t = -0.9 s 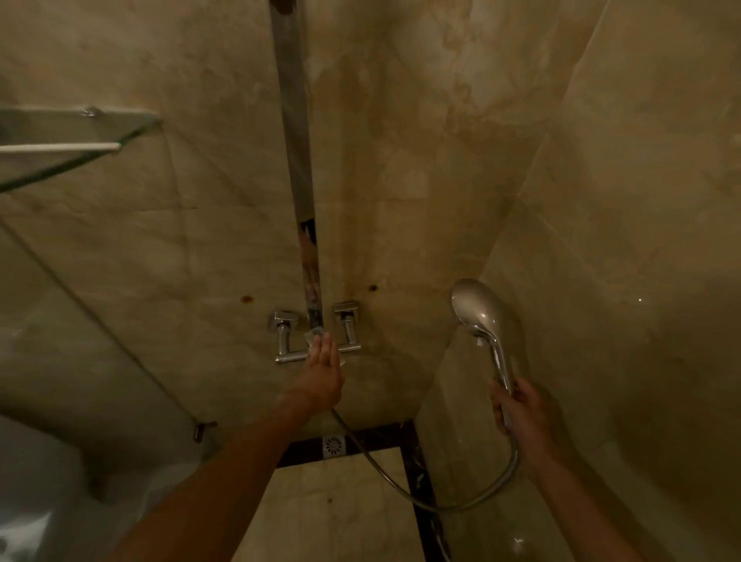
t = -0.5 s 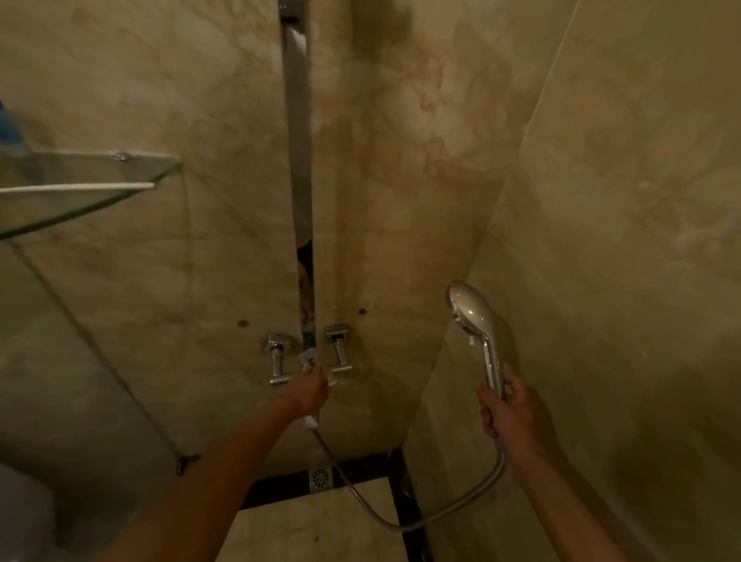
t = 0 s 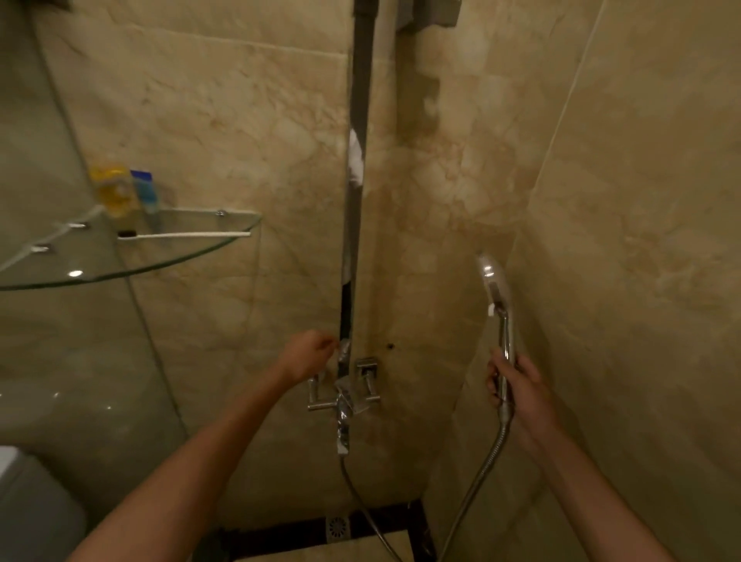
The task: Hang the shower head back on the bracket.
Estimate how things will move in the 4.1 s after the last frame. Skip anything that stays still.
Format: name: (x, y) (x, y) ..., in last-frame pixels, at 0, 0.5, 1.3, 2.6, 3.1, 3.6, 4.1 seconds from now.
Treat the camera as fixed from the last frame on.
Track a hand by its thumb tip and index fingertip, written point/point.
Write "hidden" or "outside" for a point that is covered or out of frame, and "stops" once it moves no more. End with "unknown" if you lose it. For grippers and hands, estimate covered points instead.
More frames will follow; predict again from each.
chrome handheld shower head: (502, 308) (487, 247) (509, 153) outside outside outside outside
left hand: (331, 344)/(336, 351) (309, 230)/(319, 226) (320, 88)/(293, 45) (316, 97)/(291, 52) stops
right hand: (492, 354)/(490, 359) (482, 284)/(464, 290) (505, 187)/(484, 188) outside outside outside outside

